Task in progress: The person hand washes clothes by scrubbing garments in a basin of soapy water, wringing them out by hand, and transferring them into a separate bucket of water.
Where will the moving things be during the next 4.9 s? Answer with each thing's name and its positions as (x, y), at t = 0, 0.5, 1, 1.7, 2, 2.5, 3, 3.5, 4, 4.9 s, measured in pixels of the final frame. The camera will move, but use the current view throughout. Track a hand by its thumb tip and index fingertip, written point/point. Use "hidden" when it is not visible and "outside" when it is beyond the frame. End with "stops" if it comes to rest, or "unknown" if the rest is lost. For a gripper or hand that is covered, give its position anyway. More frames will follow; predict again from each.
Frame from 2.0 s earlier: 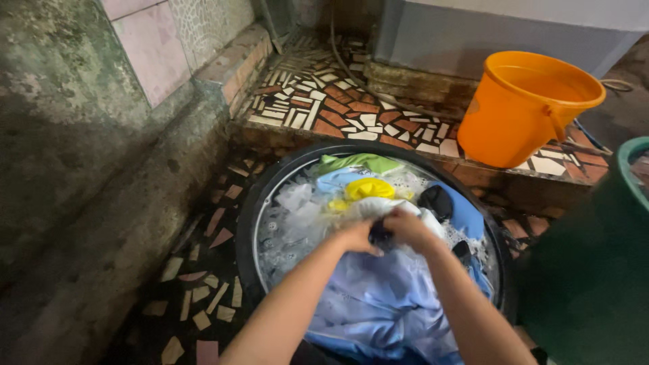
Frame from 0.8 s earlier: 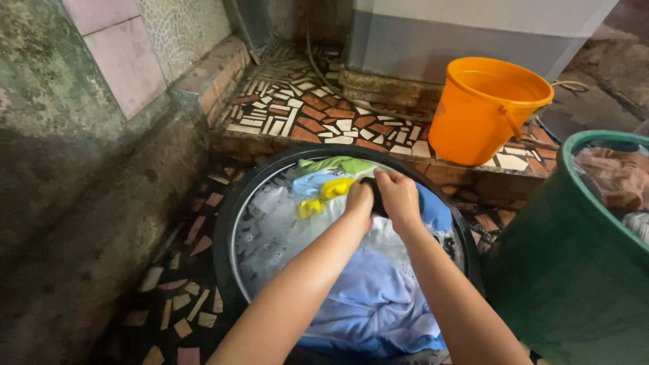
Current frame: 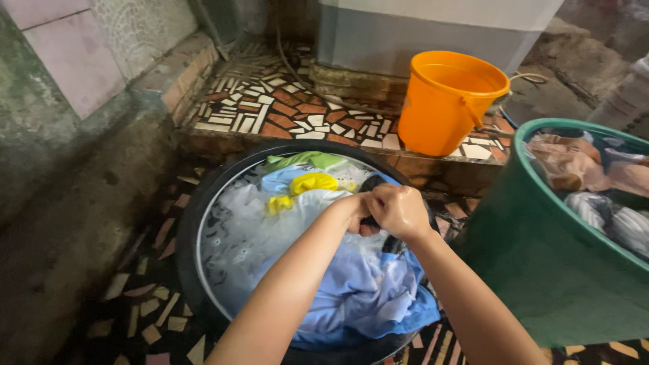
small black sock: (369, 217) (427, 192) (594, 169) (595, 239) (603, 221) (619, 217) (619, 217) hidden hidden hidden
white garment: (243, 211) (243, 211) (243, 211) (243, 211) (243, 211) (243, 211) (243, 211) (241, 212) (309, 218) (282, 232)
left hand: (388, 207)/(380, 212) (408, 196)/(421, 182) (584, 185)/(593, 151) (580, 238)/(573, 196) (585, 204)/(582, 204) (540, 196)/(535, 195) (336, 190)/(330, 184) (268, 255)/(270, 229) (309, 228)/(308, 224) (276, 231)/(275, 219)
right hand: (371, 197)/(375, 199) (442, 197)/(434, 178) (593, 178)/(604, 161) (576, 231)/(590, 224) (598, 222)/(608, 230) (573, 167)/(578, 180) (358, 191)/(361, 192) (287, 246)/(287, 236) (313, 227)/(317, 220) (302, 234)/(295, 219)

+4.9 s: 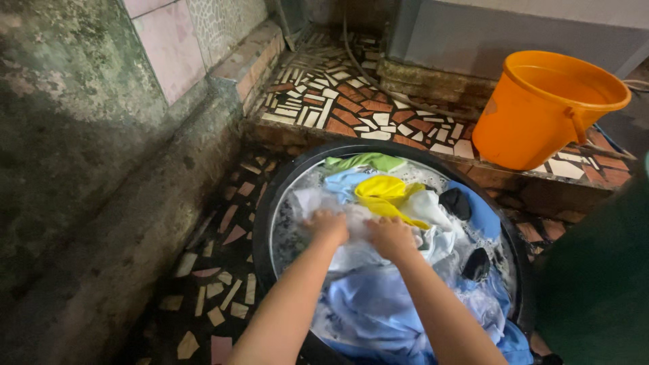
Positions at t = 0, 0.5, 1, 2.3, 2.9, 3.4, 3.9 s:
white garment: (353, 233) (419, 223) (400, 228) (361, 229) (407, 226) (350, 226) (392, 220)
left hand: (342, 230)/(341, 217) (407, 212)/(402, 198) (383, 226)/(386, 210) (401, 248)/(401, 242) (378, 230)/(395, 213) (376, 237)/(374, 232) (395, 240)/(389, 232)
right hand: (372, 237)/(365, 220) (437, 198)/(440, 197) (422, 219)/(417, 212) (408, 253)/(409, 244) (442, 202)/(447, 202) (387, 250)/(388, 245) (404, 236)/(401, 222)

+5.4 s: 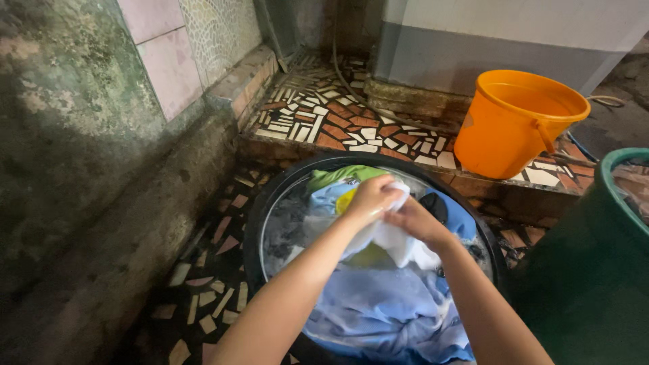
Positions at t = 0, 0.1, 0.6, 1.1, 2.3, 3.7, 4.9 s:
white garment: (396, 225) (400, 223) (405, 189) (400, 178) (391, 218) (490, 191) outside
left hand: (398, 194)/(396, 191) (415, 198)/(407, 184) (400, 236)/(388, 186) (395, 174)/(379, 163) (394, 208)/(394, 221) (480, 206)/(474, 187) outside
right hand: (385, 215)/(388, 190) (391, 203)/(385, 198) (448, 158)/(438, 150) (439, 186)/(414, 195) (404, 210)/(403, 206) (525, 173)/(528, 172) outside

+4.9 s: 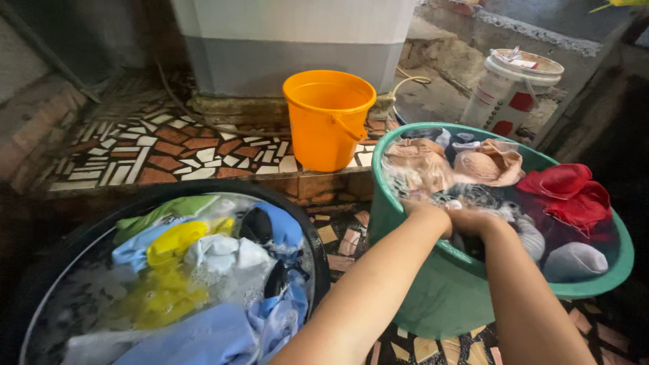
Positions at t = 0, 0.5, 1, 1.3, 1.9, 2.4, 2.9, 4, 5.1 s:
large periwinkle blue garment: (213, 337) (213, 337) (213, 337) (213, 337) (213, 337) outside (159, 348) outside outside
pale grey garment: (228, 258) (228, 258) (228, 258) (228, 258) (228, 258) (228, 258) (228, 258) (192, 248) (115, 312)
left hand: (446, 234)/(436, 211) (442, 216)/(439, 212) (425, 217)/(422, 197) (364, 223)/(363, 206) (225, 321)/(236, 283) (212, 338)/(225, 312) (171, 264)/(176, 257) (207, 282)/(208, 262) (185, 286)/(184, 280)
right hand: (439, 214)/(457, 214) (450, 211)/(471, 218) (453, 171)/(466, 160) (367, 165)/(371, 150) (232, 266)/(240, 243) (243, 309)/(247, 294) (232, 264)/(245, 260) (233, 250)/(238, 227) (199, 301)/(201, 298)

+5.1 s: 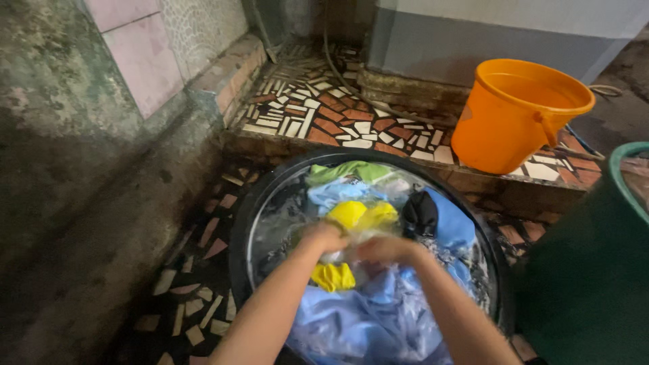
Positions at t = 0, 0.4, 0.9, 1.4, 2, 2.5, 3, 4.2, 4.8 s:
striped sock: hidden hidden hidden (382, 222) (367, 239) (375, 255) (372, 241) (404, 239) (429, 233)
yellow garment: (350, 221) (328, 213) (321, 220) stops
pale grey garment: (360, 246) (324, 239) stops
left hand: (346, 241)/(340, 235) (378, 237)/(371, 207) (354, 236)/(354, 226) (360, 235)/(365, 220) (360, 234)/(355, 227) (365, 256)/(364, 245) (368, 260)/(364, 234) (404, 202)/(412, 215) (426, 202)/(428, 217)
right hand: (360, 257)/(356, 256) (395, 198)/(391, 188) (375, 223)/(374, 217) (373, 260)/(368, 258) (370, 243)/(375, 236) (372, 254)/(362, 246) (374, 245)/(378, 240) (410, 198)/(406, 200) (432, 202)/(440, 208)

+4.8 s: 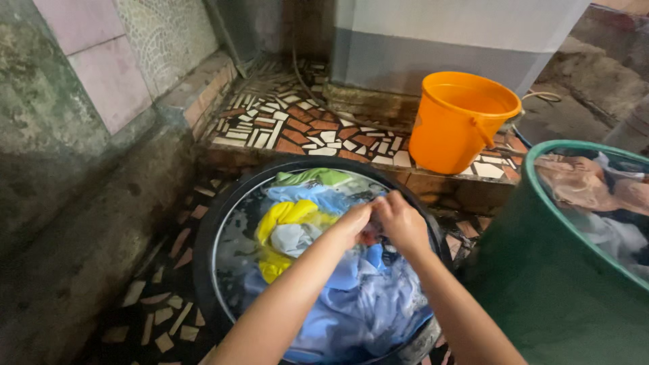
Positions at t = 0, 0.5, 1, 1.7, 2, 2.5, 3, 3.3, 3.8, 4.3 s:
striped sock: (375, 227) (541, 169) (644, 216) (643, 224) hidden hidden hidden hidden hidden hidden
yellow garment: (284, 223) (284, 223) (284, 223) (284, 223) (284, 223) (284, 223) (289, 236) (275, 254) (344, 224) (311, 244)
left hand: (378, 202)/(381, 215) (527, 186)/(518, 169) (635, 220)/(613, 201) (388, 213)/(387, 208) (327, 270)/(326, 246) (324, 263)/(322, 257) (309, 261)/(311, 252) (322, 254)/(322, 249) (355, 200)/(351, 198) (335, 269)/(334, 245)
right hand: (378, 201)/(387, 205) (540, 175)/(550, 159) (621, 218)/(629, 214) (404, 212)/(392, 210) (337, 262)/(328, 259) (334, 253)/(335, 253) (328, 262)/(328, 258) (337, 248)/(337, 248) (363, 184)/(358, 187) (338, 271)/(336, 257)

